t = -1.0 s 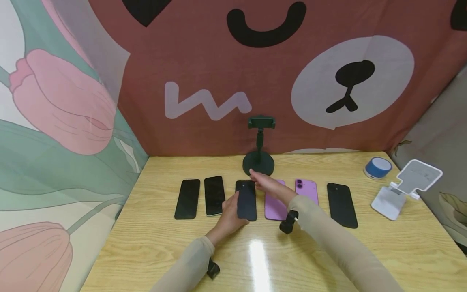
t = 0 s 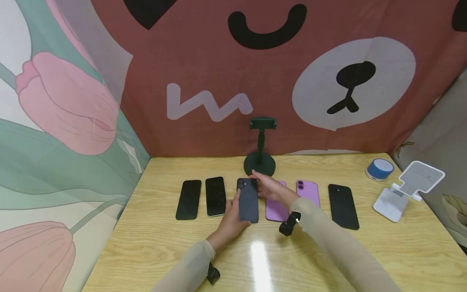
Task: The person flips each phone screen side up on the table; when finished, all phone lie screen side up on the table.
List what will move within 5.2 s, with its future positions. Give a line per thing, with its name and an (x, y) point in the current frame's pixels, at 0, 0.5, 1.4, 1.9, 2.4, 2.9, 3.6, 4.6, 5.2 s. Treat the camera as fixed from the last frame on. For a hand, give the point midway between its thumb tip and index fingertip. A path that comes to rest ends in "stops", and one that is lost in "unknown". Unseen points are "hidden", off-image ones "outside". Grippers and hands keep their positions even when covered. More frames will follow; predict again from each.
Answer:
black smartphone: (248, 200) (247, 199) (244, 198) (246, 198) (245, 196) (247, 190) (248, 196) (249, 197) (249, 199)
left hand: (247, 206) (244, 206) (244, 205) (247, 205) (246, 203) (246, 197) (240, 197) (243, 203) (245, 208)
right hand: (252, 174) (255, 173) (258, 173) (260, 174) (260, 172) (255, 173) (261, 174) stops

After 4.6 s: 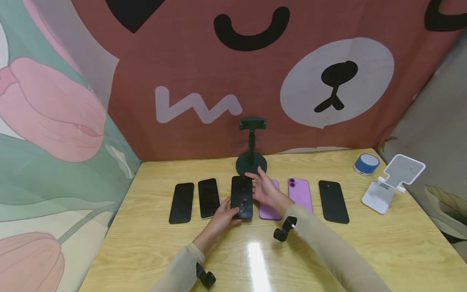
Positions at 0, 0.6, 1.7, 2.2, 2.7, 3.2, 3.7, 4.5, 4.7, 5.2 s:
right hand: (254, 171) (253, 172) (248, 174) (246, 176) (246, 175) (245, 177) (247, 176) (250, 180) (251, 180) (254, 178)

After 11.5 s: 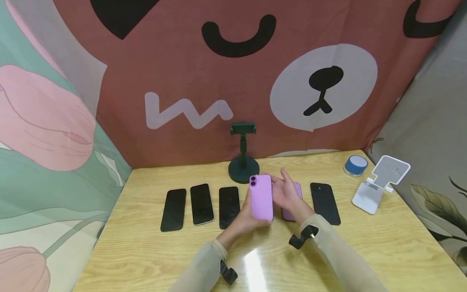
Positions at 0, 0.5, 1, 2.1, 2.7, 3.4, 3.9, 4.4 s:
left hand: (263, 202) (267, 204) (271, 205) (253, 198) (258, 204) (261, 204) stops

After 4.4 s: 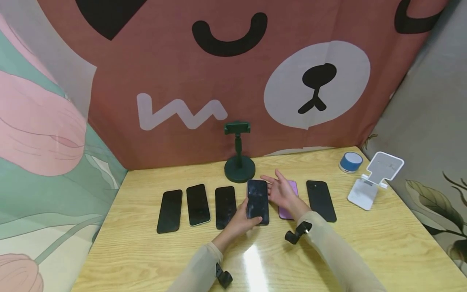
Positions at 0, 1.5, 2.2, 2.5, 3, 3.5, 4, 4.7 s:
left hand: (256, 207) (258, 208) (276, 199) (283, 198) (291, 203) (293, 207) stops
right hand: (270, 173) (269, 176) (287, 170) (291, 170) (294, 169) (294, 173) (294, 174) (292, 169)

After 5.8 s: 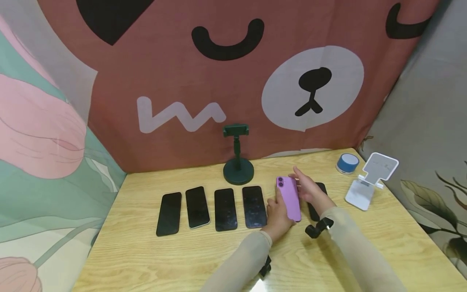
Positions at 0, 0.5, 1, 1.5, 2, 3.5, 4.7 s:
purple smartphone: (289, 199) (285, 197) (286, 192) (287, 191) (287, 188) (290, 195) (287, 193)
left hand: (288, 206) (284, 204) (283, 197) (284, 196) (284, 195) (294, 203) (280, 190)

